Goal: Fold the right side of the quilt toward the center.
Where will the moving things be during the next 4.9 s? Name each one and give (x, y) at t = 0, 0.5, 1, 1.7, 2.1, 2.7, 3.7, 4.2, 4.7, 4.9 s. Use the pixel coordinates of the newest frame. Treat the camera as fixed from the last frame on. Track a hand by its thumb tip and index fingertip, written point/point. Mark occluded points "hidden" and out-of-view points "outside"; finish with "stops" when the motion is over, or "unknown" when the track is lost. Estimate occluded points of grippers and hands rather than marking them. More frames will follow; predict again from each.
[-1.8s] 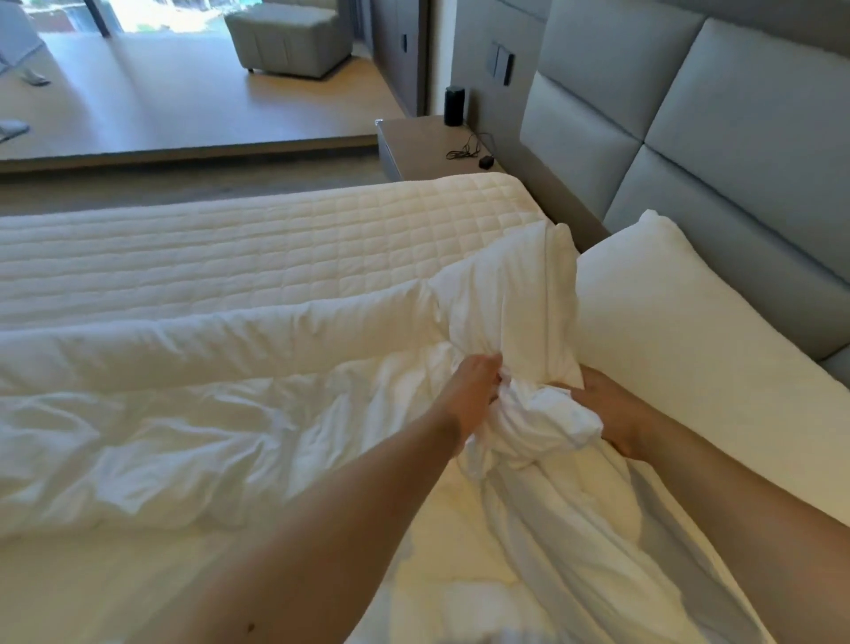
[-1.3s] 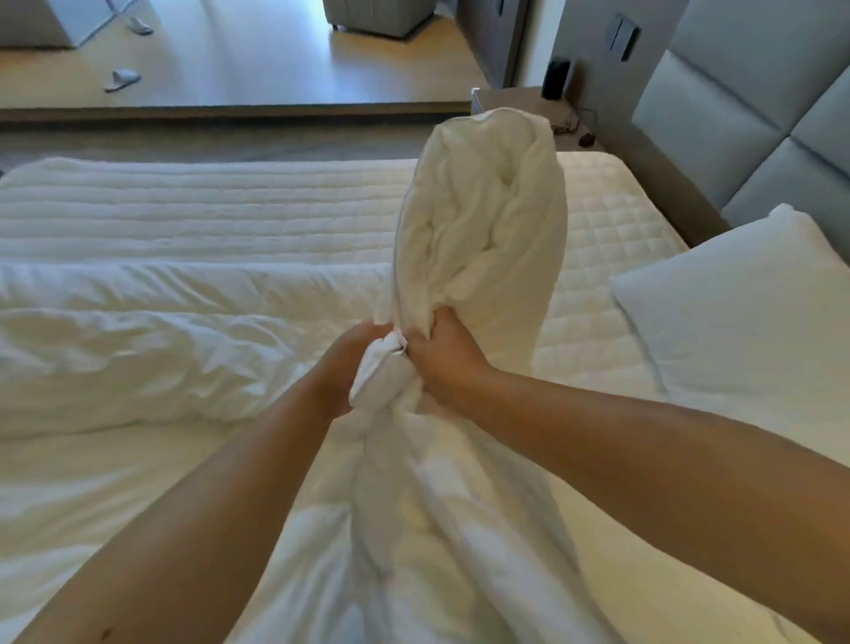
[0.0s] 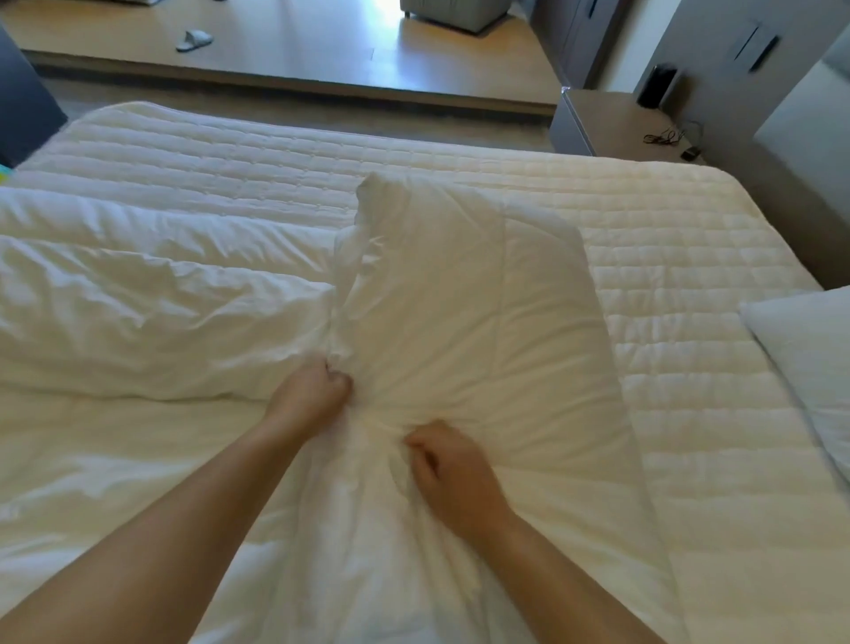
white quilt: (305, 438) (337, 412) (347, 384) (324, 400) (310, 408) (332, 404) (239, 459) (215, 485) (231, 461) (207, 454)
left hand: (343, 376)/(338, 376) (413, 284)/(421, 267) (421, 241)/(413, 230) (378, 299)/(372, 300) (369, 305)/(362, 308) (377, 257)/(356, 244) (364, 384)/(329, 348) (336, 419)/(324, 402) (227, 465)/(216, 426) (140, 454)/(130, 419)
right hand: (417, 444)/(409, 445) (467, 348)/(491, 309) (444, 370)/(457, 331) (436, 362)/(451, 323) (393, 374)/(413, 332) (315, 484)/(329, 432) outside/(284, 612) outside/(293, 602) (241, 552)/(278, 507) (142, 550)/(208, 479)

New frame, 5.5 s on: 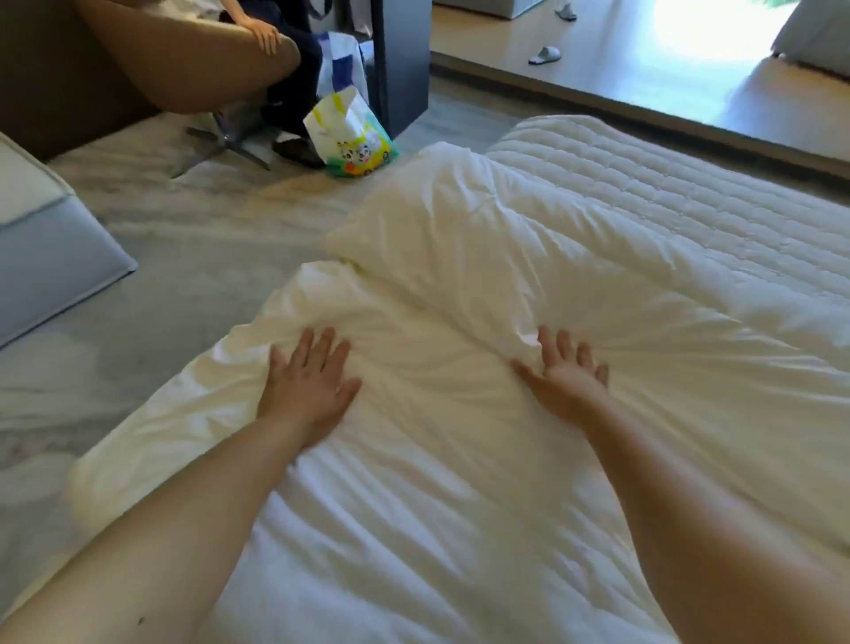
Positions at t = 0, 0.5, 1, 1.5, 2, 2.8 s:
white quilt: (491, 425) (472, 359) (498, 351) (481, 355) (665, 436) outside
left hand: (355, 375)/(343, 336) (337, 233)/(329, 257) (368, 252)/(355, 281) (365, 244)/(346, 256) (670, 282)/(634, 248) outside
right hand: (514, 359)/(541, 324) (469, 386)/(496, 348) (470, 386)/(497, 352) (475, 389)/(500, 354) (745, 313)/(696, 335) outside

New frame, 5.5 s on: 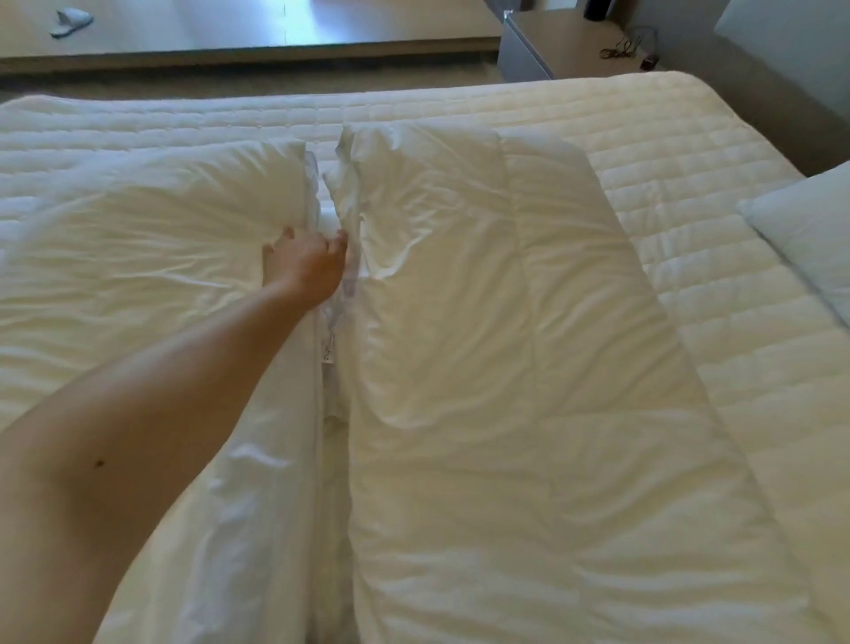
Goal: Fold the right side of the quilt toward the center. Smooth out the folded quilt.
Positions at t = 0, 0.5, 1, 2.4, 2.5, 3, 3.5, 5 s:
white quilt: hidden hidden (394, 427) hidden hidden outside outside (172, 338)

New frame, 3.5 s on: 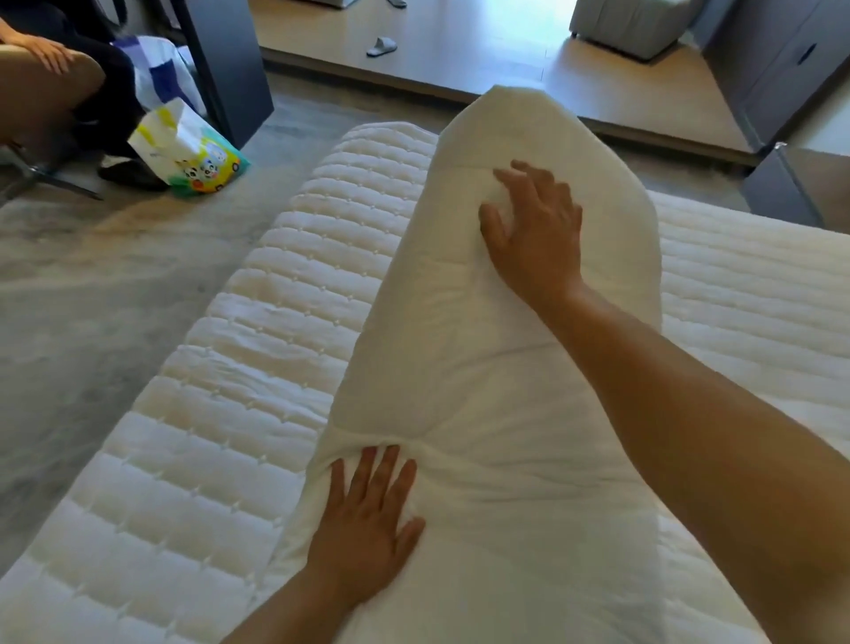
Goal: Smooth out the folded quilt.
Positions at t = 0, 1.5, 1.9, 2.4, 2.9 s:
white quilt: (491, 385) (500, 348) (489, 384) (495, 447) (488, 444)
left hand: (415, 521)/(404, 471) (480, 256)/(471, 229) (475, 248)/(462, 218) (444, 320)/(432, 290) (428, 384)/(413, 344)
right hand: (485, 210)/(495, 181) (543, 297)/(563, 272) (556, 290)/(572, 269) outside/(340, 640) outside/(465, 616)

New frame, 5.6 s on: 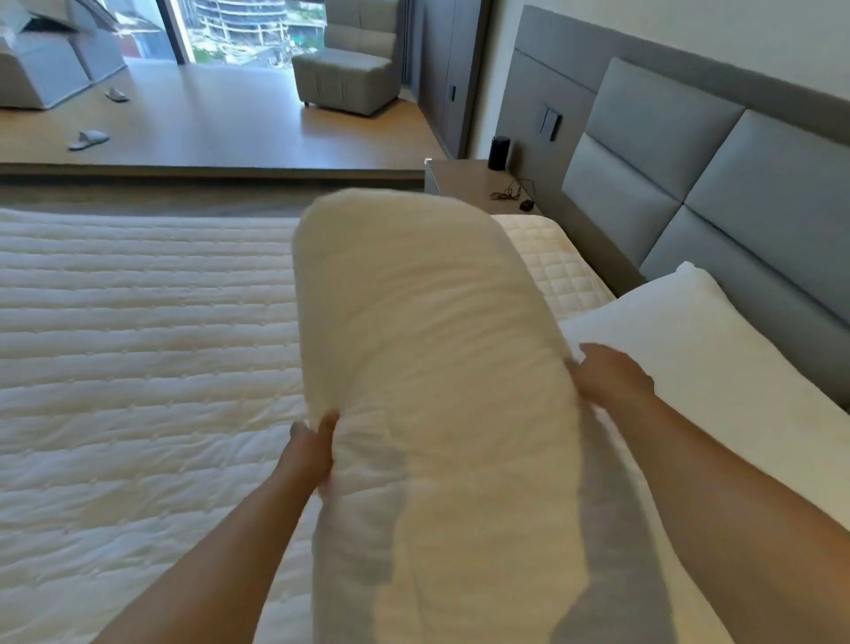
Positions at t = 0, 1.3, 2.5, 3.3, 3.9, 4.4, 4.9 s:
white quilt: (458, 438) (435, 427) (401, 420) (423, 438) (430, 493) (424, 491) (415, 487)
left hand: (341, 404)/(313, 420) (406, 322)/(402, 297) (369, 319)/(337, 308) (382, 360)/(365, 337) (419, 410)/(406, 373) (428, 409)/(414, 372) (433, 409)/(416, 372)
right hand: (550, 347)/(571, 343) (434, 370)/(452, 346) (436, 300)/(447, 283) (437, 426)/(434, 407) outside outside outside

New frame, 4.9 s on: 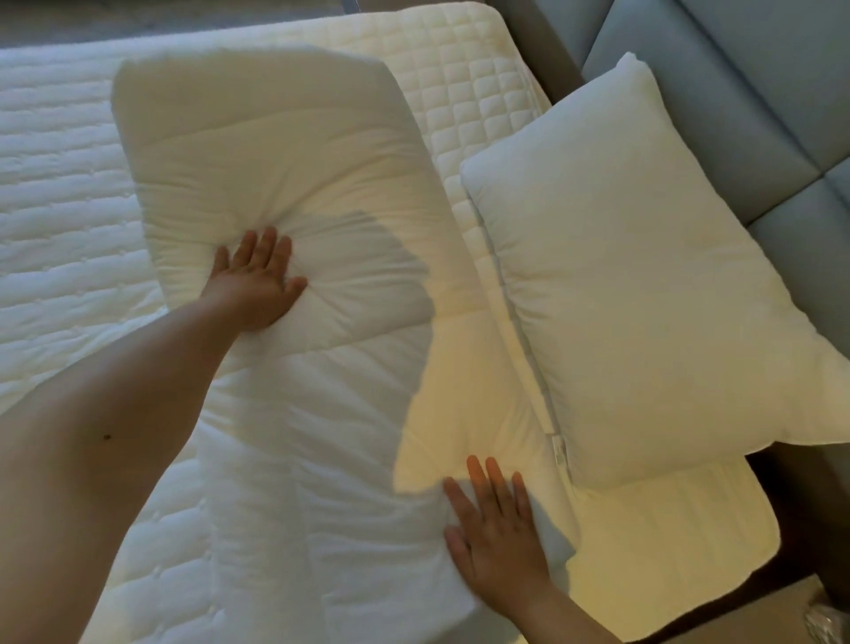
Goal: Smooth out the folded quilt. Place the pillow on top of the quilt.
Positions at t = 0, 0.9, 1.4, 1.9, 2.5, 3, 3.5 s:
white quilt: (345, 345) (301, 276) stops
white pillow: (644, 285) (596, 286) (592, 289) (656, 246) (162, 235) (119, 458) (118, 466)
left hand: (301, 276)/(282, 237) (545, 289)/(534, 300) unknown
right hand: (451, 530)/(450, 482) (732, 236)/(756, 226) (716, 244)/(732, 256) outside (114, 142)/(107, 180) (92, 446)/(132, 438) (106, 483)/(148, 485)

